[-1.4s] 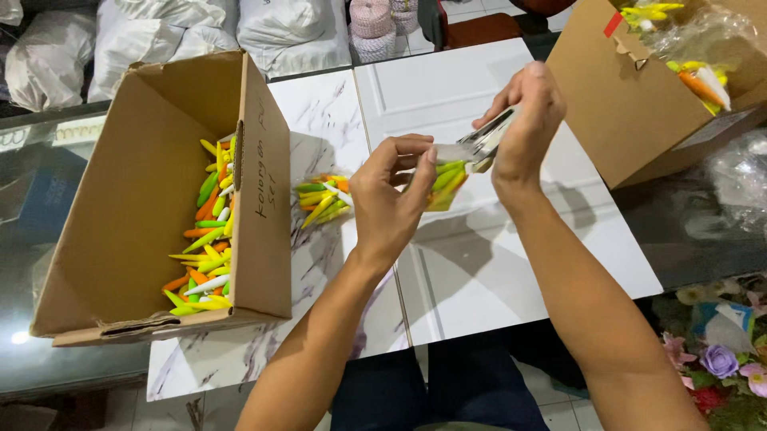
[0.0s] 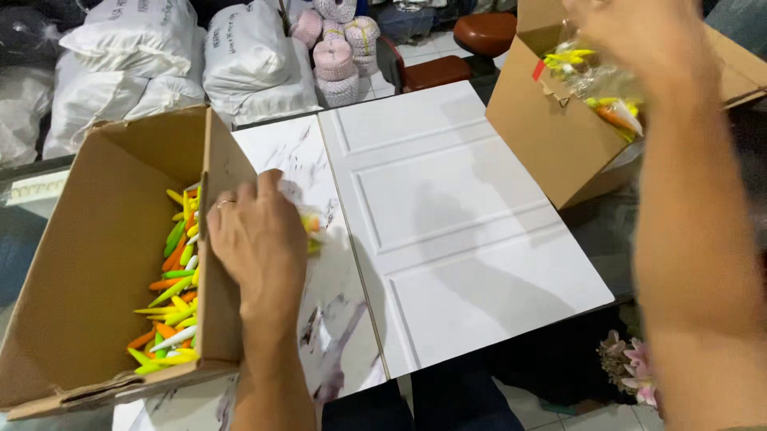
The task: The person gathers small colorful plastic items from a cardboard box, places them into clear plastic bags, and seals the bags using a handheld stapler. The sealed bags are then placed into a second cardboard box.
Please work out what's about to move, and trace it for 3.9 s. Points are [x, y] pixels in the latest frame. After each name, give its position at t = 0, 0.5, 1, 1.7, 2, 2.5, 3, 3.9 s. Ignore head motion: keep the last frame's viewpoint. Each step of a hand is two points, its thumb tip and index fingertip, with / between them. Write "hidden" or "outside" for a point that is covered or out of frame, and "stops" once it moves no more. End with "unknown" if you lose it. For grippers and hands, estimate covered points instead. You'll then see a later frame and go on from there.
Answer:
metal handheld stapler: hidden hidden hidden [478, 146] [470, 121] [465, 153] [461, 192] [458, 206]
clear bag of colorful plastic pieces: [308, 239] [289, 281] stops
clear bag of colorful plastic pieces: [570, 60] [536, 103] [481, 173] [407, 232] [408, 232] [410, 238] [399, 225] [396, 232]
left hand: [278, 201]/[281, 176] [366, 206]/[382, 186] [425, 219]/[400, 149] [422, 204]/[425, 210] [426, 211]/[426, 209] [429, 215]/[425, 211] [394, 185]/[398, 185] [370, 187]/[387, 174]

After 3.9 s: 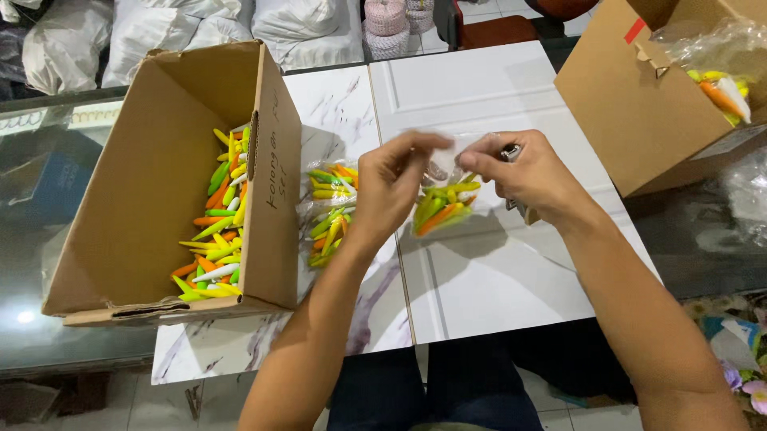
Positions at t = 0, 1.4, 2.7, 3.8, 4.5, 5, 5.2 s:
metal handheld stapler: [518, 180] [518, 182] [519, 184] [519, 137] [500, 145] stops
clear bag of colorful plastic pieces: [445, 200] [452, 186] [454, 179] [462, 194] [462, 202] [466, 196] [469, 196]
left hand: [425, 148]/[447, 135] [435, 151]/[445, 119] [449, 155]/[445, 147] [460, 170]/[457, 169] [454, 165]/[454, 174] [463, 175]/[458, 169] [465, 179]/[461, 169]
right hand: [461, 161]/[462, 158] [464, 154]/[469, 154] [469, 146]/[473, 146] [582, 65]/[560, 90] [539, 74]/[518, 92] [535, 81]/[528, 85] [536, 77]/[527, 83]

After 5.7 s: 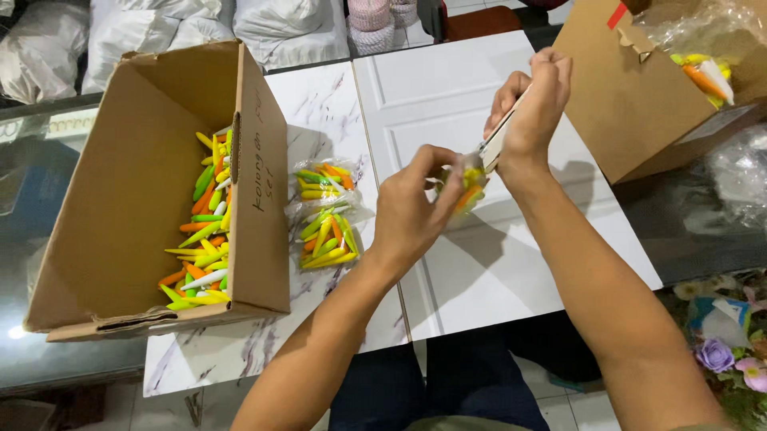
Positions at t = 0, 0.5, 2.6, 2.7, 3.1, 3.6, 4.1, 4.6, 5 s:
metal handheld stapler: [501, 129] [496, 129] hidden hidden [579, 48] [583, 129] [658, 82] [517, 158] [508, 164]
clear bag of colorful plastic pieces: [464, 187] [461, 186] [317, 182] stops
clear bag of colorful plastic pieces: [706, 77] [706, 77] hidden hidden [457, 178] [464, 222] [462, 193] [438, 173] [432, 180]
left hand: [458, 173]/[456, 167] [455, 175]/[454, 165] [447, 151]/[461, 108] [485, 151]/[466, 81] [482, 188]/[490, 149] [490, 236]/[513, 200] [475, 161]/[491, 149] [452, 139]/[444, 117] [424, 121]/[430, 102]

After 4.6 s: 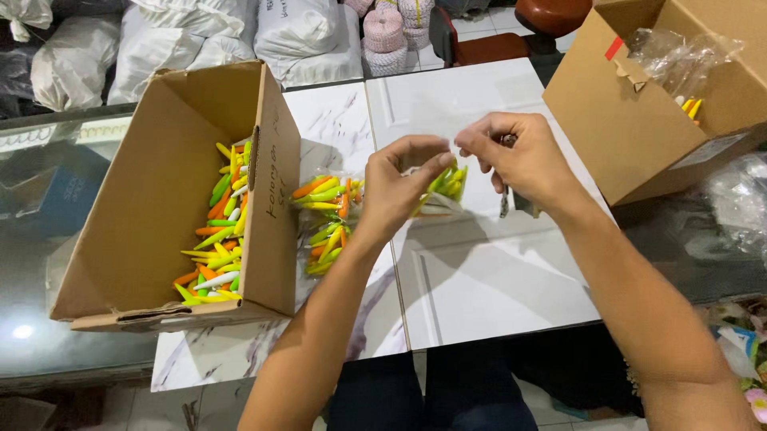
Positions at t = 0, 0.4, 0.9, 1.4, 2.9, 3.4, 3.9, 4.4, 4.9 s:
metal handheld stapler: [513, 177] [505, 182] [510, 200] [510, 196] [502, 197] [501, 190] [506, 200] [504, 196] [490, 177]
clear bag of colorful plastic pieces: [440, 189] [433, 195] [444, 204] [451, 199] [448, 202] [433, 200] [436, 193] [439, 191] [426, 179]
left hand: [452, 158]/[446, 137] [427, 140]/[433, 123] [425, 170]/[450, 176] [444, 155]/[455, 147] [440, 167]/[443, 151] [423, 165]/[436, 158] [422, 164]/[433, 158] [436, 167]/[434, 148] [413, 151]/[417, 151]
right hand: [457, 136]/[460, 142] [460, 141]/[461, 133] [458, 156]/[454, 158] [467, 148]/[464, 152] [459, 156]/[462, 148] [457, 166]/[459, 148] [475, 151]/[459, 148] [455, 166]/[459, 163] [494, 144]/[490, 139]

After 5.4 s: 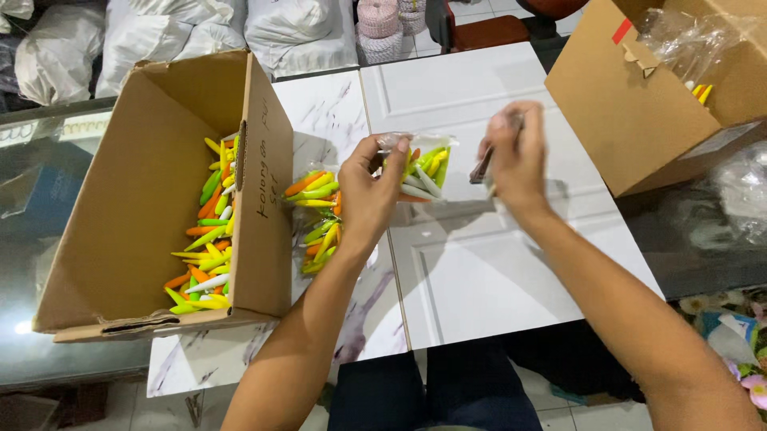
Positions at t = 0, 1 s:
metal handheld stapler: [494, 156] [465, 120]
left hand: [414, 143]/[416, 140] [421, 160]/[422, 160]
right hand: [493, 118]/[493, 125] [476, 67]/[464, 110]

